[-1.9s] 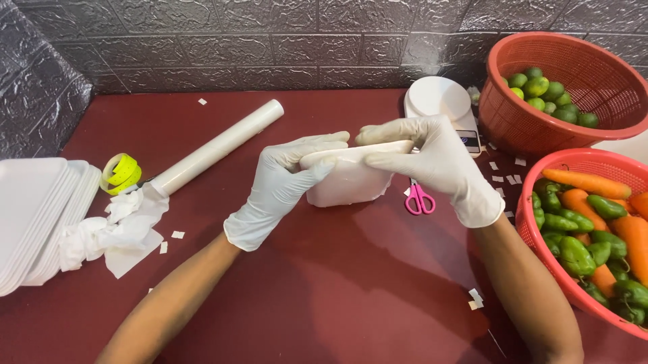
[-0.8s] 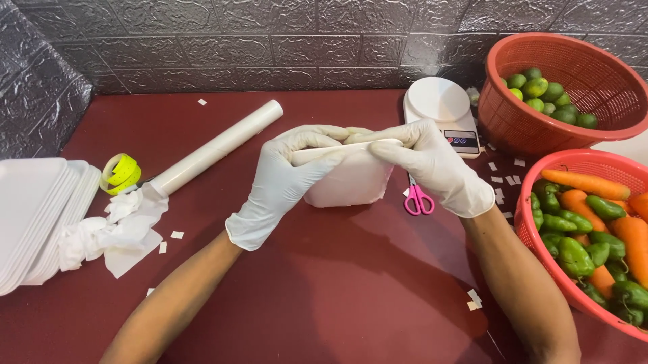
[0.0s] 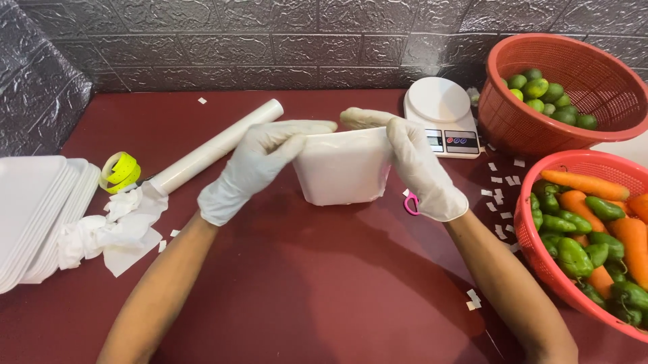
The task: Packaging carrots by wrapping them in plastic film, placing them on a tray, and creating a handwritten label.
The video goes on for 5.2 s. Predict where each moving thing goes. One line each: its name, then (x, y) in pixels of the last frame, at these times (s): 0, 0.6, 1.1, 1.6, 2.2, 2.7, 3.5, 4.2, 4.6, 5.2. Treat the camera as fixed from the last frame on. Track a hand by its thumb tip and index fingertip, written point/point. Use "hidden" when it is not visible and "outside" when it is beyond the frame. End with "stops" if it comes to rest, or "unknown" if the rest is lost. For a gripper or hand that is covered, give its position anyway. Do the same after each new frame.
white foam tray of film-wrapped carrots: (343, 166) (333, 176) (336, 178) (340, 182) (356, 181) (356, 174) (328, 164) (332, 168) (342, 168) (344, 166)
left hand: (308, 136)/(327, 132) (322, 156)/(329, 144) (332, 163)/(332, 159) (337, 170)/(338, 162) (331, 151)/(329, 144) (304, 139)/(311, 139) (305, 146)/(307, 138) (319, 156)/(320, 149) (330, 161)/(330, 152) (333, 151)/(334, 145)
right hand: (388, 115)/(349, 112) (339, 156)/(335, 138) (334, 159)/(334, 155) (339, 165)/(346, 162) (343, 159)/(344, 142) (353, 169)/(349, 132) (360, 157)/(351, 128) (349, 158)/(348, 151) (353, 154)/(347, 149) (367, 142)/(361, 163)

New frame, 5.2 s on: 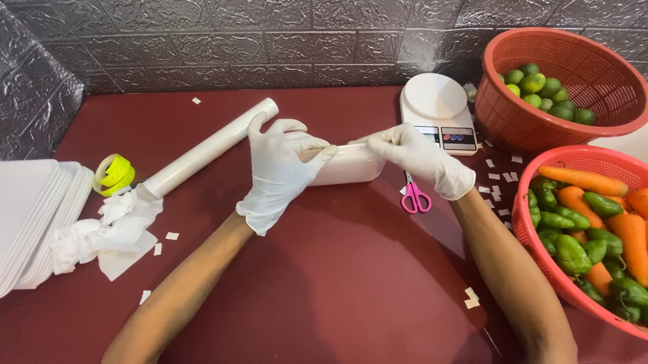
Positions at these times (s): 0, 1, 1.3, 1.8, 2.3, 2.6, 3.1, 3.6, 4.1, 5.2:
white foam tray of film-wrapped carrots: (340, 165) (345, 154) (351, 157) (353, 159) (347, 159) (338, 152) (323, 159) (319, 158) (336, 180) (351, 229)
left hand: (329, 150)/(329, 144) (324, 139)/(317, 135) (325, 141)/(318, 135) (341, 151)/(335, 130) (340, 151)/(328, 134) (321, 138)/(310, 125) (316, 135)/(307, 122) (306, 130)/(299, 121) (342, 189)/(343, 186) (313, 181)/(318, 190)
right hand: (363, 141)/(358, 162) (369, 123)/(360, 120) (365, 124)/(363, 128) (356, 123)/(351, 146) (384, 113)/(360, 92) (361, 128)/(352, 120) (359, 135)/(346, 118) (354, 139)/(342, 125) (357, 116)/(312, 147) (345, 181)/(328, 183)

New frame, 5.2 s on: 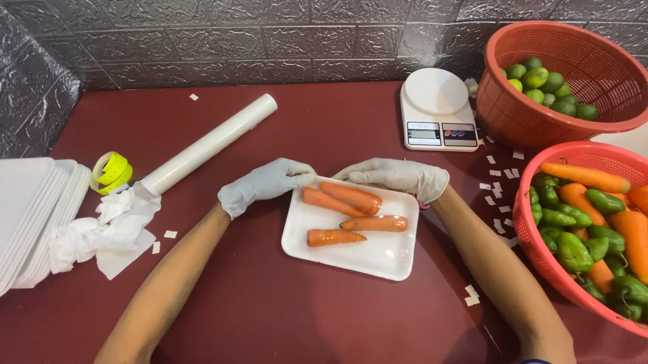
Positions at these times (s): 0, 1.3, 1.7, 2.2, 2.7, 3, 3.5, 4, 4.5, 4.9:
white foam tray of film-wrapped carrots: (350, 226) (307, 200) stops
roll of neon yellow labels: (111, 172) (111, 172) (111, 172) (111, 172) (118, 160) (127, 160) stops
crumpled white tissue: (105, 235) (105, 235) (105, 235) (105, 235) (105, 235) (105, 235) (89, 241) (107, 272) (118, 276) (78, 217)
left hand: (312, 178)/(317, 187) (277, 154)/(262, 171) (262, 140)/(252, 160) (160, 150)/(166, 139) (111, 156)/(106, 149) (109, 166)/(96, 157) (110, 213)/(107, 220) (108, 239)/(108, 243) (106, 279)/(86, 226) (50, 231)/(61, 222)
right hand: (344, 178)/(327, 180) (309, 223)/(293, 185) (337, 256)/(315, 224) (343, 236)/(341, 183) (340, 235)/(336, 182) (342, 236)/(342, 187) (347, 238)/(347, 187) stops

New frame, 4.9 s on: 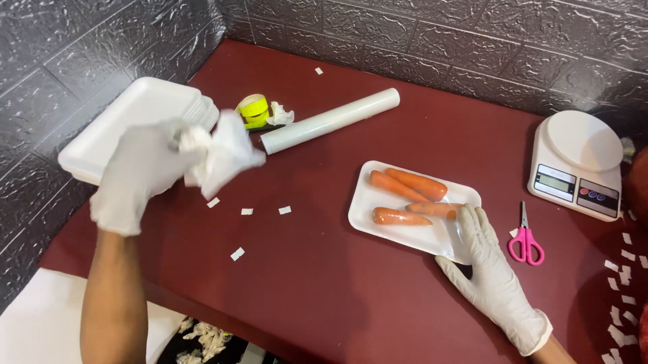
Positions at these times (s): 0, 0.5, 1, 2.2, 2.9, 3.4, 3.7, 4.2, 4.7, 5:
pink-handled scissors: (525, 237) (525, 237) (525, 237) (531, 230) (540, 231) (551, 237) stops
crumpled white tissue: (221, 152) (214, 191) (224, 179) stops
small neon yellow label: (192, 215) (192, 215) (192, 215) (445, 213) (431, 227) (418, 228) (429, 237) (430, 232) (432, 227) (432, 224)
left hand: (195, 156)/(201, 150) (180, 167)/(211, 146) (175, 208)/(165, 213) (411, 213)/(417, 201) (395, 230)/(406, 224) (402, 245)/(399, 245) (421, 246)/(413, 243) (418, 249)/(406, 247) (415, 246)/(406, 245) (413, 249)/(430, 229)
right hand: (441, 260)/(461, 210) (442, 262)/(462, 210) (442, 261)/(459, 211) (553, 250)/(537, 230) (564, 244)/(544, 224) (438, 260)/(440, 250) (448, 254)/(444, 248) (446, 255)/(444, 251) (444, 252)/(447, 253) (451, 256)/(453, 251)

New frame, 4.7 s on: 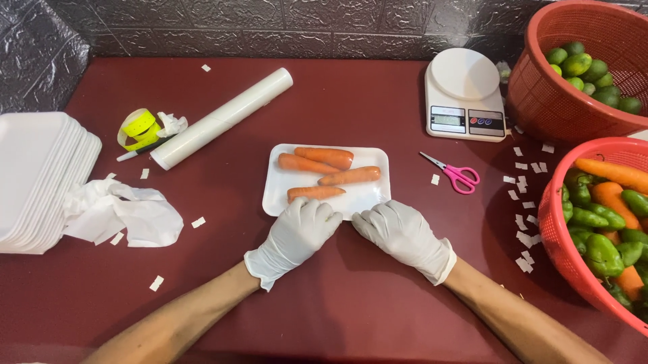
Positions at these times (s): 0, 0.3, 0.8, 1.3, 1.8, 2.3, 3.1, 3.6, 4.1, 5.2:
pink-handled scissors: (453, 173) (453, 173) (453, 173) (453, 173) (444, 169) (453, 168) (350, 260) stops
small neon yellow label: (312, 202) (309, 198) (330, 234) (327, 210) (317, 198) (314, 197) (322, 206) (324, 217) (331, 225) (329, 225)
left hand: (336, 219)/(329, 220) (330, 223)/(340, 199) (330, 238)/(345, 227) (323, 215)/(328, 204) (317, 202)/(319, 186) (310, 202)/(314, 189) (317, 212)/(318, 198) (321, 222)/(317, 201) (329, 230)/(327, 212) (328, 232)/(325, 212)
right hand: (360, 216)/(365, 216) (368, 218)/(370, 213) (380, 218)/(377, 213) (408, 179)/(409, 172) (468, 183)/(443, 172) (474, 178)/(464, 156) (353, 279)/(335, 252) (358, 275)/(338, 247) (356, 276)/(337, 252) (352, 274)/(339, 246)

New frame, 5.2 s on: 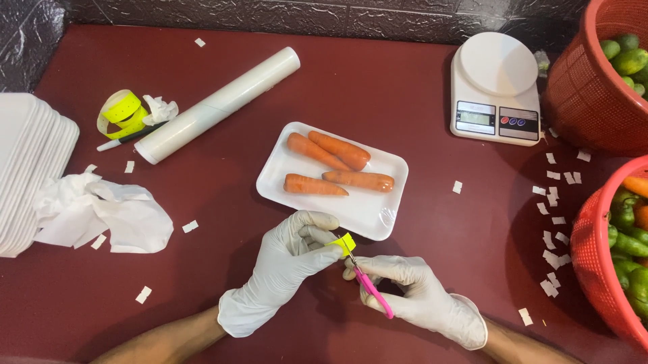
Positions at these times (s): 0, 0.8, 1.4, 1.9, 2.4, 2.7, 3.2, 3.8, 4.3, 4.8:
pink-handled scissors: (367, 283) (365, 281) (364, 286) (350, 268) (353, 274) (365, 282) stops
small neon yellow label: (341, 245) (338, 244) (334, 249) (327, 214) (346, 237) (361, 259) (354, 258) (353, 259) (330, 227) (306, 195)
left hand: (339, 251)/(335, 225) (340, 249)/(338, 222) (335, 254)/(343, 243) (326, 222)/(326, 208) (339, 239)/(344, 232) (356, 259)/(362, 252) (364, 263)/(363, 258) (365, 266)/(363, 256) (362, 267)/(371, 265) (300, 197)/(311, 197)
right hand: (363, 297)/(350, 266) (364, 295)/(352, 266) (363, 299)/(351, 269) (360, 271)/(354, 274) (366, 274)/(353, 269) (370, 260)/(362, 262) (365, 267)/(362, 269) (369, 265)/(368, 268) (366, 267)/(367, 271) (368, 270)/(367, 274)

